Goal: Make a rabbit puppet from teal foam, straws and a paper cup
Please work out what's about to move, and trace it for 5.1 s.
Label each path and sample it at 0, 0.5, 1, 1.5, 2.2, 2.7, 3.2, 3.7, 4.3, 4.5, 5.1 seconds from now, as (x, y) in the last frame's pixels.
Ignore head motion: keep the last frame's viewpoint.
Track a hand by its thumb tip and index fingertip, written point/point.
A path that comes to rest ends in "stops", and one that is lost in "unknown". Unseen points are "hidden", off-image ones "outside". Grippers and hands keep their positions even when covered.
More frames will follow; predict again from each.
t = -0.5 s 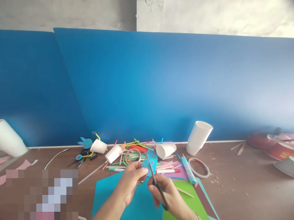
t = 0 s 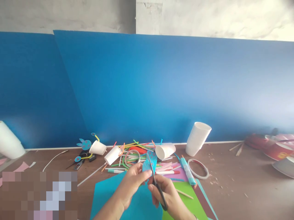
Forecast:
left hand: (152, 170)/(151, 172) (152, 171)/(150, 175) (152, 174)/(150, 177) (152, 174)/(151, 176) (153, 175)/(151, 173) (149, 169)/(146, 172) (149, 168)/(144, 173) (148, 163)/(147, 172) (149, 164)/(145, 172) stops
right hand: (147, 187)/(149, 189) (147, 187)/(149, 189) (148, 188)/(148, 187) (148, 187)/(148, 189) (148, 187)/(148, 189) (148, 186)/(149, 187) (149, 184)/(149, 187) (148, 187)/(149, 190) (148, 188)/(149, 194) stops

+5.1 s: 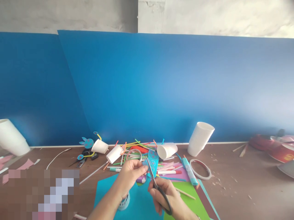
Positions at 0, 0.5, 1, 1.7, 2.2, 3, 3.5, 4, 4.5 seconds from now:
black-handled scissors: (156, 186) (156, 186) (156, 186) (156, 186) (156, 187) (154, 189) (155, 191) (167, 176) (164, 181)
left hand: (150, 165)/(145, 173) (150, 166)/(146, 173) (150, 167)/(145, 174) (148, 169)/(143, 176) (147, 173)/(144, 177) (147, 177)/(143, 178) (146, 181)/(143, 183) (152, 178)/(147, 181) (146, 198)/(151, 203)
right hand: (149, 188)/(150, 194) (148, 190)/(150, 194) (149, 187)/(149, 191) (148, 191)/(149, 193) (147, 191)/(148, 195) (146, 196)/(146, 198) (146, 198)/(149, 201) (156, 178)/(158, 169) (159, 187)/(155, 175)

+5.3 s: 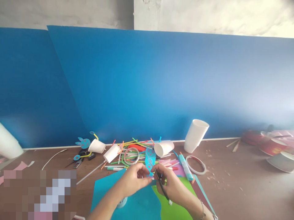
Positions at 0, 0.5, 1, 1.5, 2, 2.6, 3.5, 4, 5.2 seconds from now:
black-handled scissors: (161, 183) (159, 174) (154, 180) (154, 180) (154, 179) (154, 180) (155, 180) (155, 182) (158, 173)
left hand: (150, 182)/(149, 176) (144, 161)/(141, 165) (147, 166)/(145, 171) (147, 166)/(144, 171) (146, 167)/(142, 170) (146, 168)/(142, 170) (147, 172)/(144, 173) (145, 176)/(142, 174) (152, 168)/(145, 174)
right hand: (161, 186)/(154, 177) (149, 176)/(150, 170) (148, 183)/(145, 181) (148, 182)/(146, 183) (147, 182)/(147, 185) (146, 184)/(146, 184) (146, 185)/(147, 185) (146, 187)/(148, 186) (150, 176)/(151, 174)

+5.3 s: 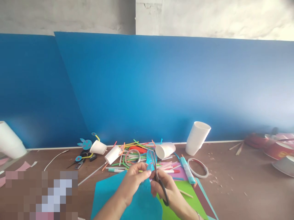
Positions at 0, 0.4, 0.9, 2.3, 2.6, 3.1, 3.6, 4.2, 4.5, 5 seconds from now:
black-handled scissors: (158, 178) (156, 182) (155, 182) (164, 173) (161, 176) (161, 175) (154, 185) stops
right hand: (149, 181)/(151, 181) (148, 184)/(150, 185) (147, 185)/(150, 186) (155, 170)/(157, 177) (151, 175)/(155, 181) (152, 175)/(155, 180) (147, 188)/(147, 187) (147, 187)/(146, 186) (147, 185)/(148, 188) (147, 185)/(150, 189)

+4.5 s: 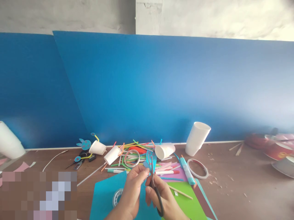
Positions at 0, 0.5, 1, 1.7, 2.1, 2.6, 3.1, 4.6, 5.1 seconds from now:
black-handled scissors: (154, 185) (154, 185) (154, 185) (154, 185) (154, 185) (154, 185) (160, 177) (159, 169) (145, 175)
teal foam strip with red drawings: (150, 161) (150, 161) (150, 161) (151, 162) (151, 162) (151, 161) (150, 165) (143, 166) (130, 154)
left hand: (150, 168)/(148, 176) (148, 168)/(145, 174) (148, 169)/(145, 174) (148, 170)/(144, 175) (149, 171)/(144, 175) (148, 176)/(143, 177) (136, 200)/(138, 198) (146, 163)/(145, 165) (132, 155)/(134, 155)
right hand: (146, 187)/(147, 189) (146, 186)/(149, 191) (146, 188)/(148, 191) (146, 187)/(149, 191) (146, 187)/(149, 191) (146, 187)/(149, 190) (151, 178)/(154, 180) (152, 170)/(152, 162) (136, 175)/(138, 176)

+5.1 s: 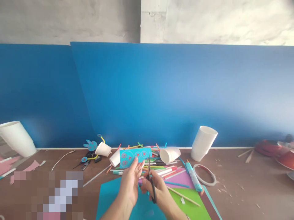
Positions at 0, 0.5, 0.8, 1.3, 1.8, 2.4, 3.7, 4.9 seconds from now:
black-handled scissors: (151, 178) (154, 176) (154, 176) (154, 177) (149, 182) (150, 182) (150, 181) (163, 172)
teal foam strip with red drawings: (135, 157) (138, 161) (139, 161) (137, 159) (136, 161) (138, 162) (138, 164) (121, 183)
left hand: (138, 158)/(139, 158) (142, 161)/(149, 167) (142, 161)/(148, 165) (140, 160)/(140, 165) (141, 159)/(141, 168) (143, 161)/(146, 171) (145, 165)/(148, 181) (148, 165)/(144, 161)
right hand: (142, 177)/(143, 179) (146, 173)/(147, 178) (146, 173)/(147, 179) (145, 173)/(148, 179) (140, 182)/(142, 185) (140, 182)/(143, 186) (140, 180)/(142, 183) (156, 173)/(153, 174)

